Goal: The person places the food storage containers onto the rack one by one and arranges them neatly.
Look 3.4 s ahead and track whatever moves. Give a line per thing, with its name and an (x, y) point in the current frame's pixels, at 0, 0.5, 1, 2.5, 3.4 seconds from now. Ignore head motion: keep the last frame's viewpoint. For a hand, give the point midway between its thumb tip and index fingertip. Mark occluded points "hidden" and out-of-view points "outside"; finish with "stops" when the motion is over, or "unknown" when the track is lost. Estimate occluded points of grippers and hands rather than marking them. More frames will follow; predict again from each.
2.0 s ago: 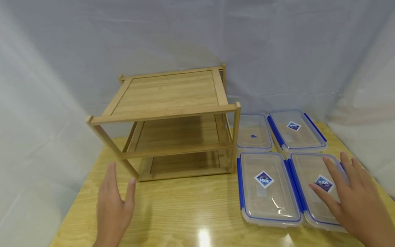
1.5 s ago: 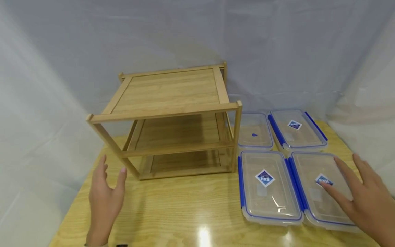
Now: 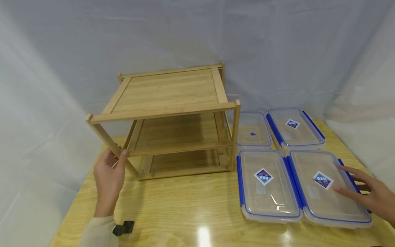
large clear food container with blue clips: (325, 186) (325, 186) (326, 187) (338, 163) hidden
right hand: (326, 173) (328, 171) (330, 171) (347, 145) unknown

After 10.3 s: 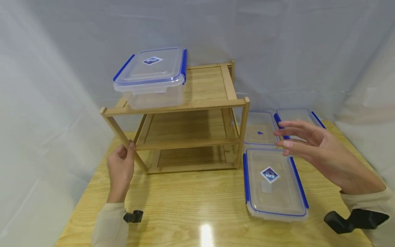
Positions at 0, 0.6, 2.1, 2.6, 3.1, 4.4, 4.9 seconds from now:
clear food container with blue clips: (273, 183) (273, 183) (273, 183) (273, 183) (274, 182) (286, 174) (293, 153)
right hand: (275, 134) (291, 147) (286, 167) (284, 169) (283, 169) (298, 162) (307, 146)

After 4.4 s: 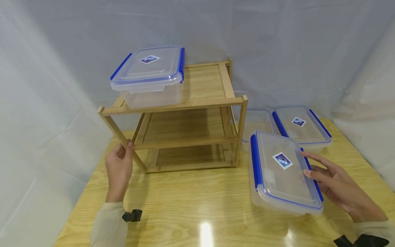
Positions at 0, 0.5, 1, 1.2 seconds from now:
clear food container with blue clips: (284, 172) (291, 150) (297, 125) hidden
right hand: (296, 160) (305, 144) (314, 123) unknown

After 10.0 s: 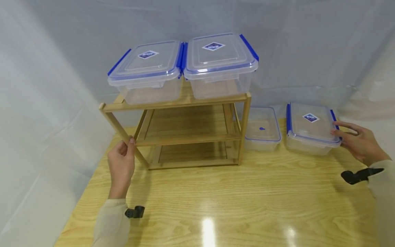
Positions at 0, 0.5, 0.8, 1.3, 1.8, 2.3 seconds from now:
clear food container with blue clips: (311, 127) (317, 119) (316, 120) (310, 131) (304, 140) hidden
right hand: (321, 126) (330, 123) (331, 125) (326, 137) (326, 146) unknown

